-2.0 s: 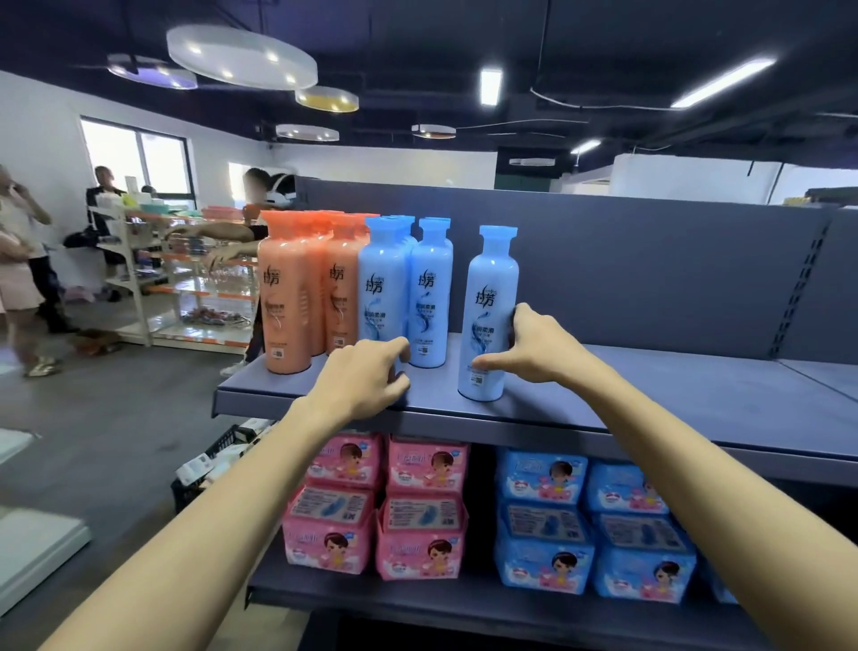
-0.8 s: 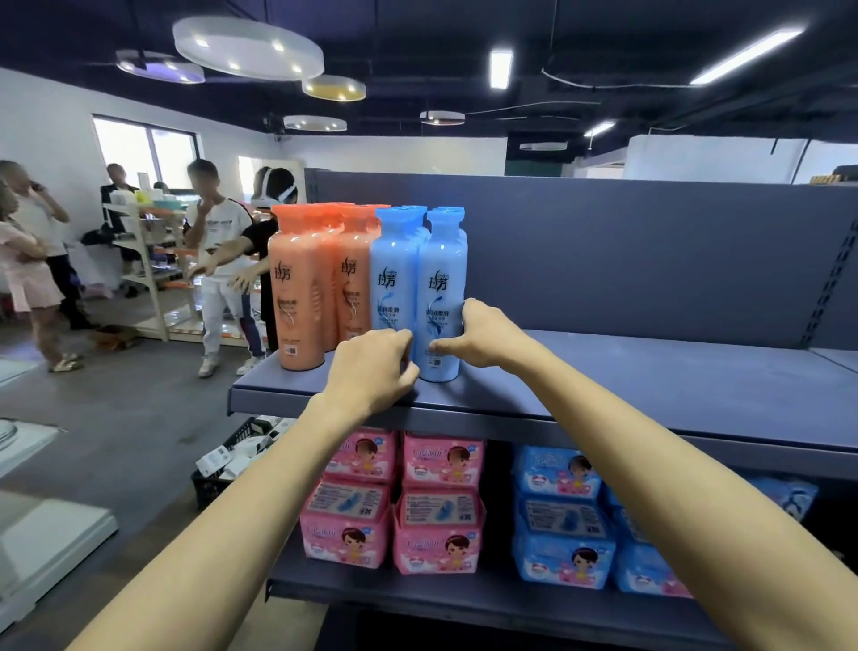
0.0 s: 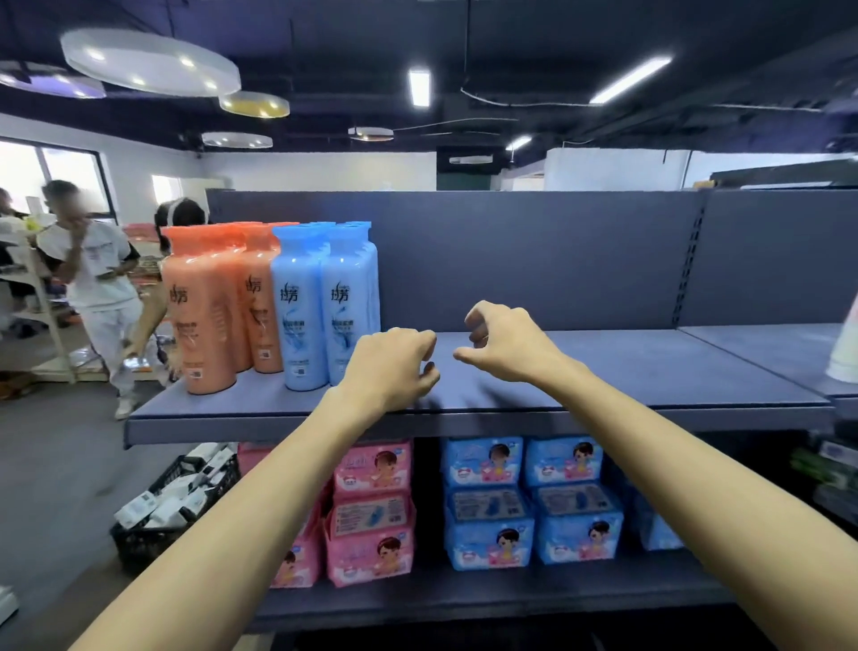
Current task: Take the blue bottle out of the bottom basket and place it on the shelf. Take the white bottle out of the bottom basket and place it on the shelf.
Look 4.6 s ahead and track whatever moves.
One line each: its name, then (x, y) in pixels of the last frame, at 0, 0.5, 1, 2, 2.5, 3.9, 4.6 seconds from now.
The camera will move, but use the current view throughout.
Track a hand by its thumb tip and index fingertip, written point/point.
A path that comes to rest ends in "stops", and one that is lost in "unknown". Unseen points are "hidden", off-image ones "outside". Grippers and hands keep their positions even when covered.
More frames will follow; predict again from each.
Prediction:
white bottle with floral label: hidden hidden outside outside outside outside (491, 446)
left hand: (431, 359)/(421, 353) (546, 440)/(530, 432) (557, 643)/(541, 632) outside outside outside/(475, 616) (473, 386)/(468, 380)
right hand: (457, 352)/(469, 328) (573, 432)/(577, 400) (587, 645)/(585, 611) outside outside outside (508, 438)/(496, 433)

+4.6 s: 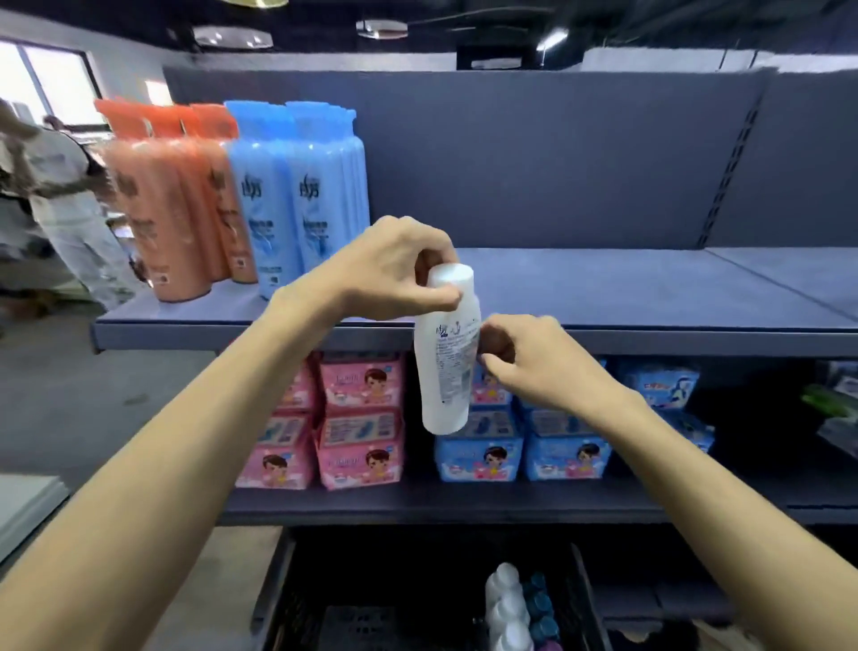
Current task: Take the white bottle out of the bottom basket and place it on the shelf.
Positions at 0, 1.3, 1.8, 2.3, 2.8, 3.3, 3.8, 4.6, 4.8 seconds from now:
white bottle with floral label: (446, 349) (430, 227) (433, 230) (433, 229) (413, 214) (405, 206) (394, 199) stops
left hand: (450, 293)/(447, 288) (447, 202)/(440, 207) (433, 273)/(442, 251) (458, 286)/(441, 251) (438, 262)/(398, 249) (423, 255)/(391, 248) (407, 243)/(380, 238) stops
right hand: (492, 355)/(480, 350) (489, 260)/(477, 250) (476, 281)/(468, 268) (484, 283)/(479, 271) (486, 273)/(480, 263) (467, 260)/(463, 253) (446, 239)/(446, 231) stops

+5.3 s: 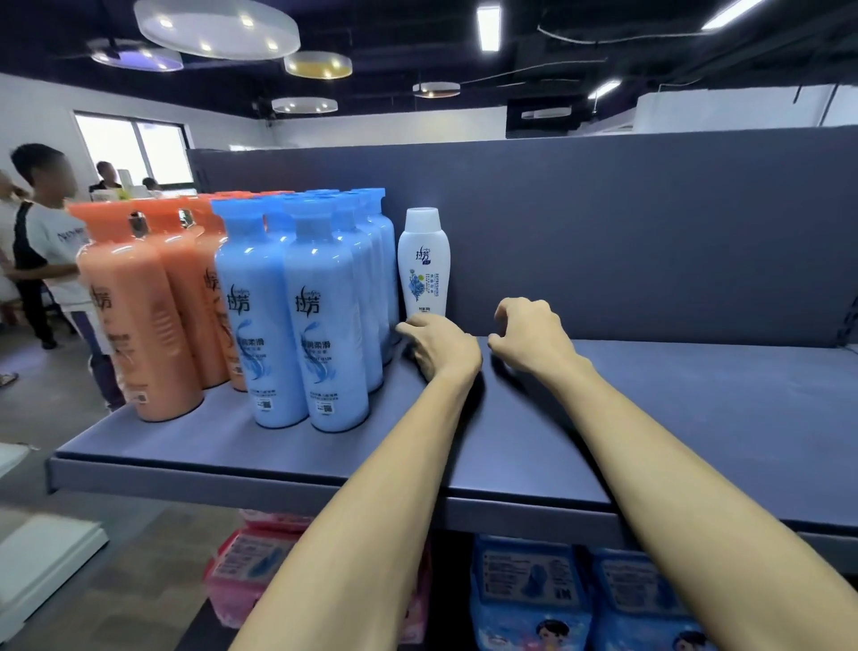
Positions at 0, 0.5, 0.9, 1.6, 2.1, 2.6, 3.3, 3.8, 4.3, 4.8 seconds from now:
left hand: (452, 342)/(422, 327) (467, 358)/(461, 341) (456, 379)/(452, 361) (452, 622)/(444, 590) outside outside outside outside outside outside
right hand: (501, 335)/(502, 324) (518, 339)/(520, 330) (537, 362)/(539, 347) (523, 619)/(532, 580) outside outside outside outside outside outside

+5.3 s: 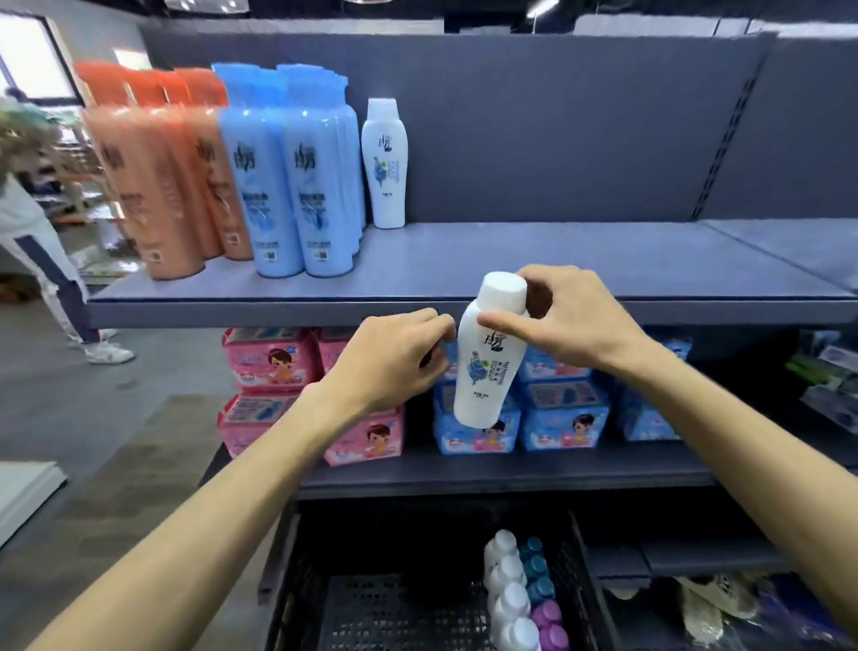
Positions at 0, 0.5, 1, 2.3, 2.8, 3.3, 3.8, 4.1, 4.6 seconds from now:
white bottle with floral label: (489, 350) (488, 216) (465, 193) (435, 182) (414, 171) (385, 167) stops
left hand: (441, 350)/(443, 342) (412, 215)/(416, 212) (413, 206)/(409, 203) (418, 248)/(408, 245) (418, 237)/(410, 236) (411, 233)/(404, 233) (412, 234)/(407, 232) (413, 234)/(404, 235) (421, 239)/(413, 236)
right hand: (482, 313)/(510, 312) (469, 133)/(500, 157) (446, 126)/(483, 144) (437, 242)/(446, 223) (417, 230)/(425, 217) (395, 223)/(400, 214) (399, 229)/(399, 219) (417, 225)/(427, 210) (462, 218)/(466, 208)

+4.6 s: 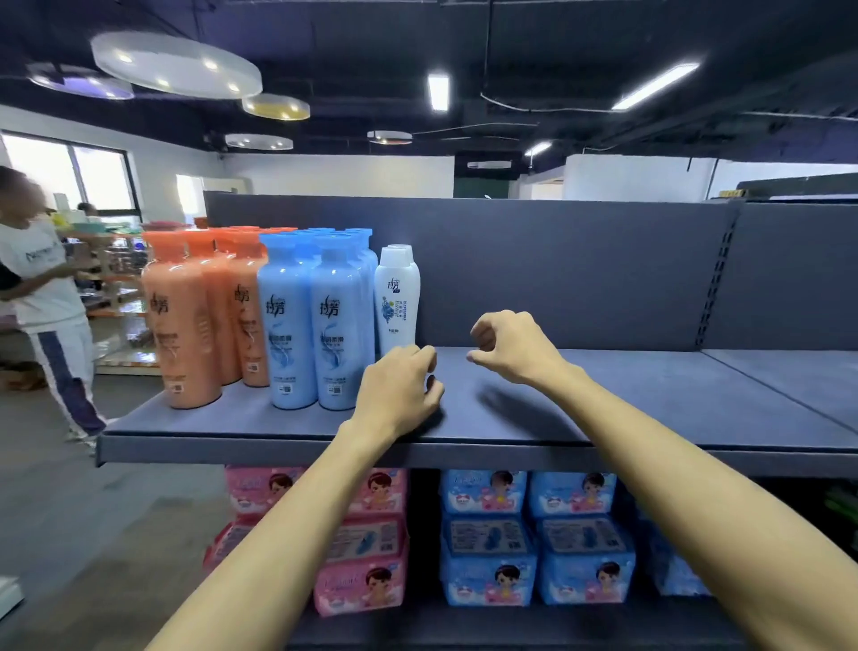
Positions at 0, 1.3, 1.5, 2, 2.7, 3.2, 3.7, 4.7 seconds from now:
white bottle with floral label: hidden outside outside outside outside outside (527, 644) (503, 332)
left hand: (433, 376)/(425, 372) outside outside outside outside outside (474, 611)/(477, 583) (449, 321)/(444, 314)
right hand: (472, 354)/(476, 344) outside outside outside outside outside (509, 612)/(548, 578) (480, 287)/(521, 279)

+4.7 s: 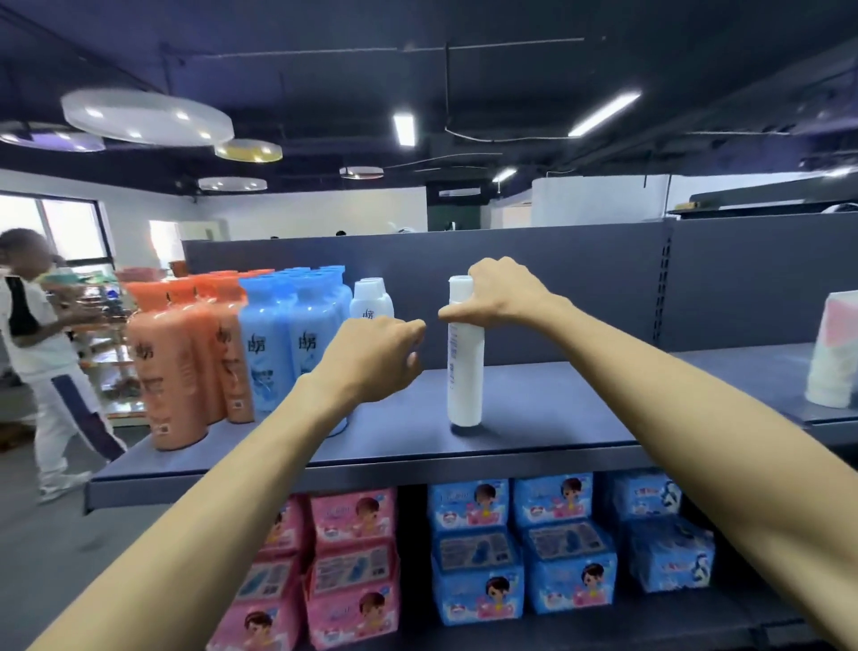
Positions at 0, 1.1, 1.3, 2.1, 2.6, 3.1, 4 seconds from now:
white bottle with floral label: (465, 352) (453, 361) (450, 360) (396, 351) (371, 340) (373, 340) (371, 366)
left hand: (417, 346)/(411, 340) (403, 410)/(397, 407) (395, 409)/(388, 407) (348, 416)/(337, 421) (341, 413)/(328, 422) (341, 414)/(329, 423) (352, 425)/(337, 427)
right hand: (442, 313)/(478, 303) (448, 418)/(452, 390) (431, 413)/(448, 387) (388, 401)/(406, 386) (369, 388)/(387, 379) (370, 388)/(386, 382) (395, 406)/(400, 391)

